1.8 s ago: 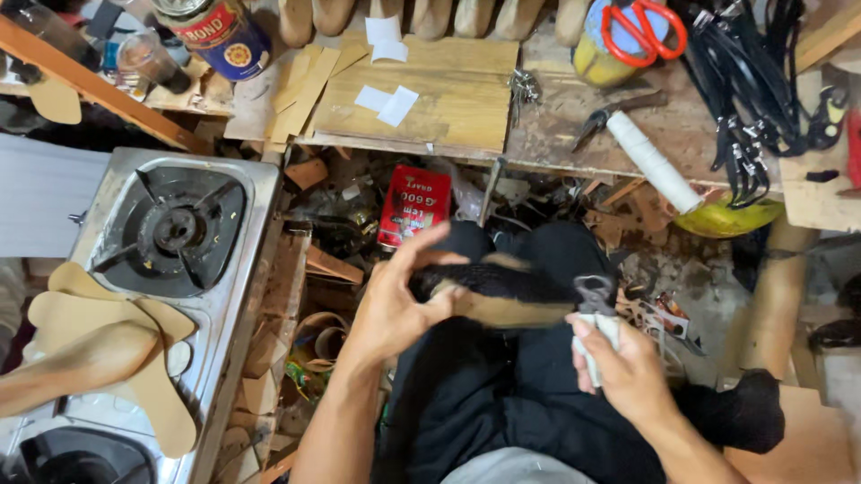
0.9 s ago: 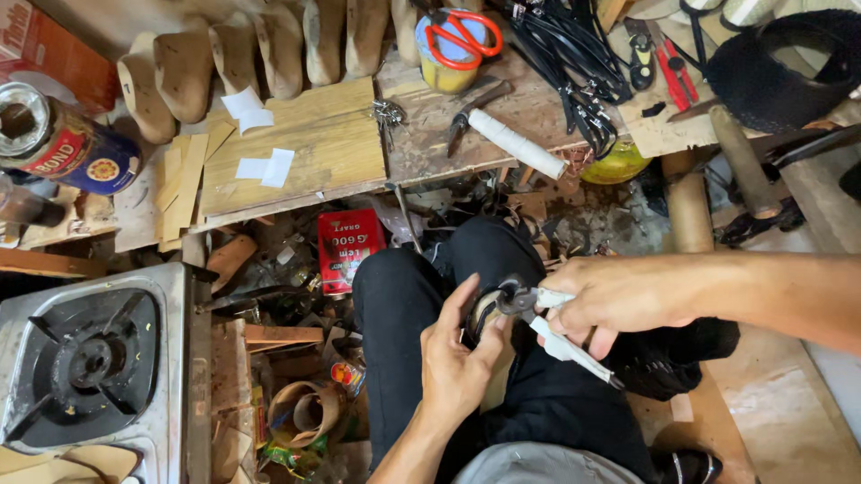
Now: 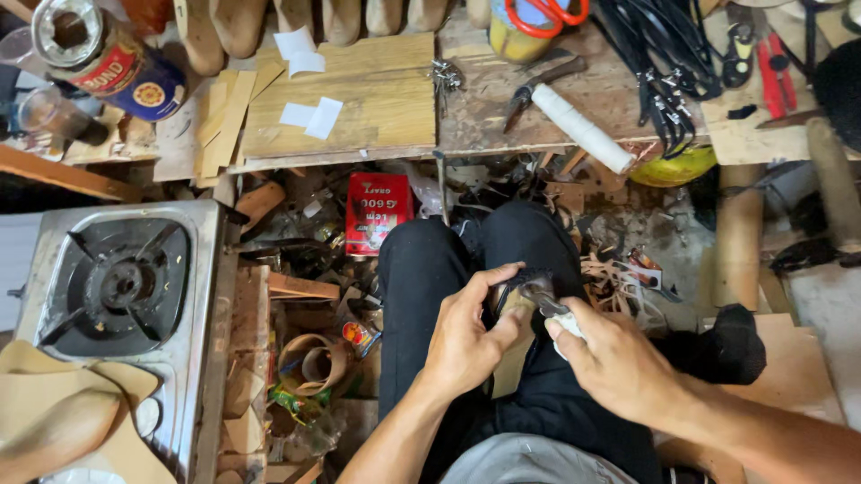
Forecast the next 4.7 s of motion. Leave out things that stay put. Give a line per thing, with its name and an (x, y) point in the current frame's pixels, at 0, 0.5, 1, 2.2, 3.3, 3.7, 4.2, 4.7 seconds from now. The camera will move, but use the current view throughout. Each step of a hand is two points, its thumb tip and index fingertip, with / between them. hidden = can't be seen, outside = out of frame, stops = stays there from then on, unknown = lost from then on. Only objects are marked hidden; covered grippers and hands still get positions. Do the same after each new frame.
black mesh shoe on a wooden last: (509, 343) (508, 348) (491, 344) (511, 311) (522, 337) (520, 332) (520, 339) (521, 341)
pincers with white-wrapped handles: (557, 313) (552, 326) (537, 324) (552, 281) (573, 295) (558, 300) (569, 299) (578, 307)
left hand: (518, 316)/(516, 274) (505, 315)/(509, 283) (485, 297)/(486, 270) (521, 283)/(498, 229) (541, 301)/(527, 253) (530, 284)/(530, 250) (540, 298)/(529, 254) (542, 290)/(530, 251)
right hand: (556, 324)/(562, 319) (539, 349)/(550, 356) (530, 329)/(527, 336) (556, 302)/(549, 285) (593, 326)/(565, 284) (581, 318)/(562, 268) (588, 329)/(571, 282) (572, 325)/(565, 292)

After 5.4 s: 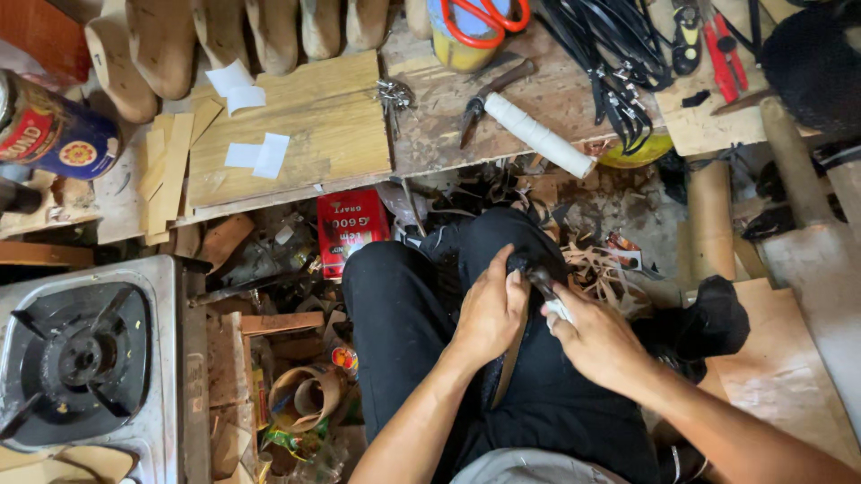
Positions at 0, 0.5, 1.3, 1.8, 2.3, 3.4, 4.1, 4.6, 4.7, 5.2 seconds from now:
black mesh shoe on a wooden last: (504, 340) (502, 336) (505, 339) (490, 339) (492, 337) (446, 259) (463, 261) (471, 270) (471, 267) (452, 262)
pincers with white-wrapped handles: (553, 304) (533, 302) (539, 311) (515, 324) (526, 312) (504, 328) (484, 344) (500, 350) (499, 347) (455, 327)
left hand: (517, 277)/(506, 245) (509, 274)/(509, 248) (510, 288)/(513, 256) (473, 306)/(484, 264) (474, 310)/(486, 256) (391, 296)/(366, 267) (435, 334)/(425, 319) (442, 347)/(441, 332) (440, 346)/(437, 329) (418, 320)/(408, 298)
right hand: (547, 320)/(540, 277) (548, 319)/(549, 271) (546, 334)/(546, 283) (518, 343)/(510, 292) (530, 330)/(531, 317) (497, 345)/(484, 339) (486, 356)/(474, 341) (505, 362)/(494, 342) (500, 360)/(486, 336) (457, 332)/(460, 321)

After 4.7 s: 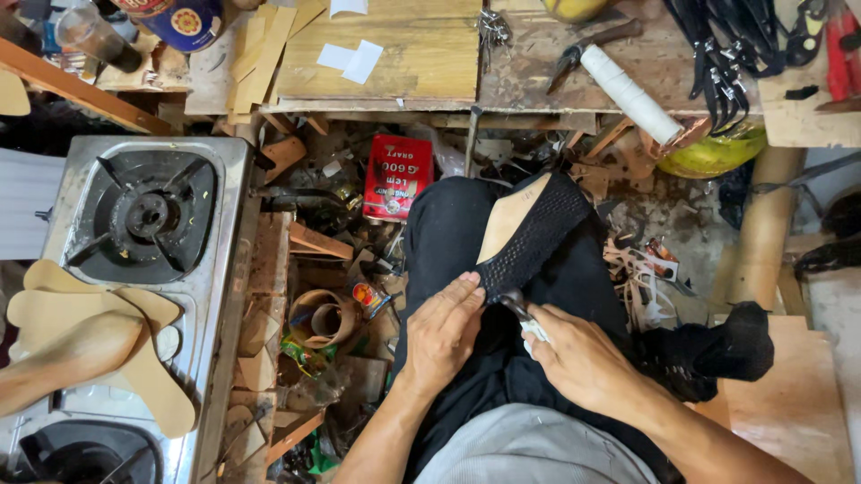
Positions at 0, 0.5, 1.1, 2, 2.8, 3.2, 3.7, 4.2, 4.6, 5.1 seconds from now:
black mesh shoe on a wooden last: (525, 238) (505, 232) (511, 232) (512, 241) (516, 234) (511, 236) (505, 237) (543, 292) (512, 281) (513, 275)
pincers with white-wrapped handles: (530, 324) (490, 295) (507, 309) (517, 305) (514, 298) (507, 290) (540, 280) (625, 259) (575, 386) (596, 372)
left hand: (475, 308)/(478, 290) (457, 279)/(452, 256) (469, 272)/(468, 246) (471, 282)/(471, 257) (484, 271)/(472, 261) (469, 271)/(465, 248) (469, 284)/(464, 238) (461, 307)/(469, 260) (444, 247)/(452, 227) (435, 252)/(443, 224)
right hand: (529, 336)/(519, 311) (492, 301)/(496, 292) (508, 314)/(501, 303) (518, 305)/(520, 289) (522, 313)/(528, 311) (509, 297)/(512, 294) (542, 280)/(543, 283) (608, 277)/(586, 262) (563, 338)/(581, 316) (563, 337)/(589, 307)

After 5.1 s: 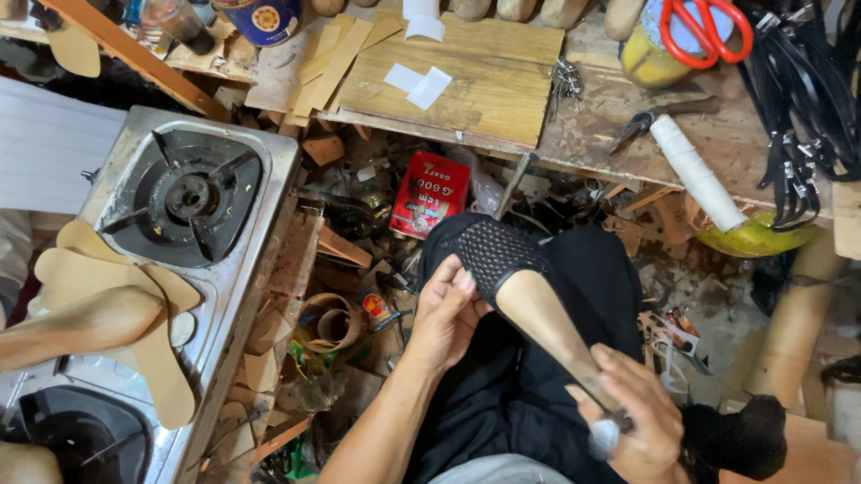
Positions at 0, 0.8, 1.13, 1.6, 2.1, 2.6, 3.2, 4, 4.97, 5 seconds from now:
black mesh shoe on a wooden last: (541, 316) (536, 349) (559, 359) (572, 358) (553, 352) (533, 269) (520, 276) (538, 284) (528, 290) (528, 290)
pincers with white-wrapped handles: (608, 433) (607, 390) (615, 381) (646, 362) (610, 364) (564, 282) (537, 308) (568, 309) (537, 339) (538, 342)
left hand: (468, 278)/(479, 251) (555, 352)/(550, 285) (577, 373)/(576, 300) (590, 381)/(590, 306) (575, 365)/(567, 293) (509, 280)/(519, 218) (514, 266)/(515, 249) (531, 298)/(539, 246) (515, 295)/(517, 262) (515, 297)/(517, 264)
right hand: (579, 388)/(612, 365) (598, 400)/(581, 387) (628, 405)/(609, 392) (660, 398)/(623, 350) (614, 370)/(616, 318) (579, 312)/(558, 254) (552, 309)/(558, 257) (577, 333)/(570, 271) (547, 344)/(552, 298) (545, 346)/(548, 311)

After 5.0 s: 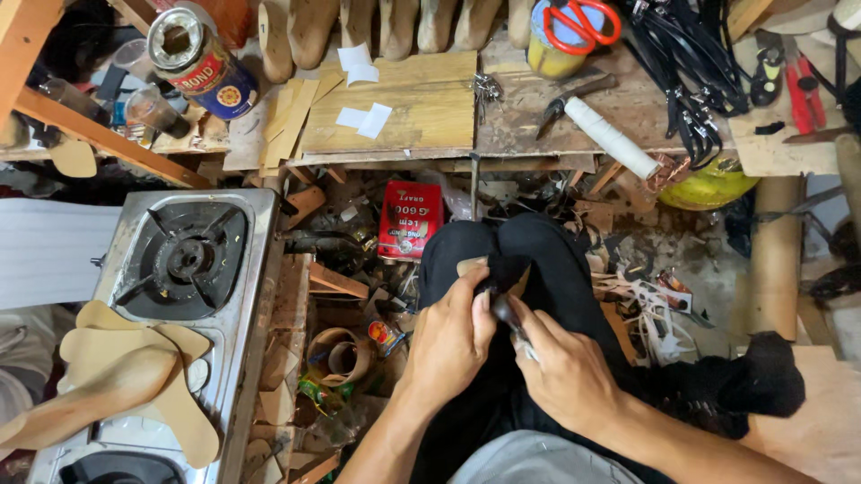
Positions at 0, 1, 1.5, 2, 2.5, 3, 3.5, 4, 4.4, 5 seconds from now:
black mesh shoe on a wooden last: (495, 289) (497, 304) (489, 308) (486, 309) (485, 308) (484, 310) (482, 305) (477, 309) (472, 332) (515, 331)
pincers with white-wrapped handles: (519, 336) (533, 351) (516, 365) (516, 358) (510, 358) (518, 359) (500, 349) (538, 353) (516, 415) (534, 407)
left hand: (485, 298)/(481, 268) (489, 321)/(483, 285) (475, 322)/(471, 286) (471, 336)/(468, 297) (469, 333)/(469, 299) (468, 344)/(466, 308) (457, 324)/(458, 295) (445, 321)/(447, 291) (435, 316)/(451, 301) (536, 251)/(535, 251)
right hand: (527, 339)/(521, 305) (516, 374)/(509, 341) (510, 373)/(499, 349) (515, 369)/(524, 385) (511, 371)/(522, 374) (513, 381)/(513, 387) (502, 372)/(512, 370) (514, 361)/(502, 358) (519, 413)/(524, 396) (593, 171)/(601, 139)

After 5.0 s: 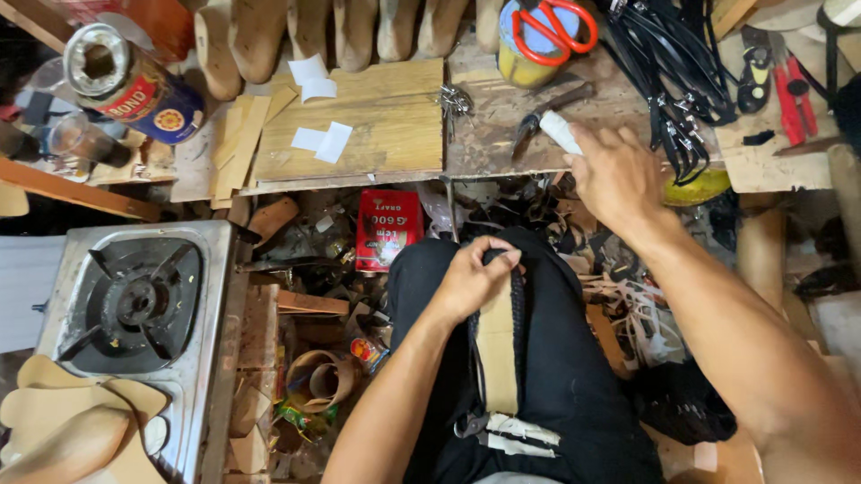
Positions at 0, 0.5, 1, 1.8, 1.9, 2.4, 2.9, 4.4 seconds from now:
hammer with white-wrapped handle: (572, 141) (579, 354) (587, 321) (570, 296) (584, 275) (684, 323) (621, 320) (588, 144)
left hand: (517, 252)/(516, 252) (521, 263)/(524, 263) (492, 243)/(521, 262) (488, 238)/(521, 262) (487, 241)/(522, 262) (474, 239)/(527, 263) (467, 237)/(520, 236) (472, 261)/(505, 267)
right hand: (572, 168)/(580, 134) (577, 373)/(585, 352) (591, 364)/(601, 328) (572, 329)/(582, 308) (598, 327)/(600, 295) (611, 328)/(613, 287) (591, 338)/(588, 319) (588, 201)/(593, 162)

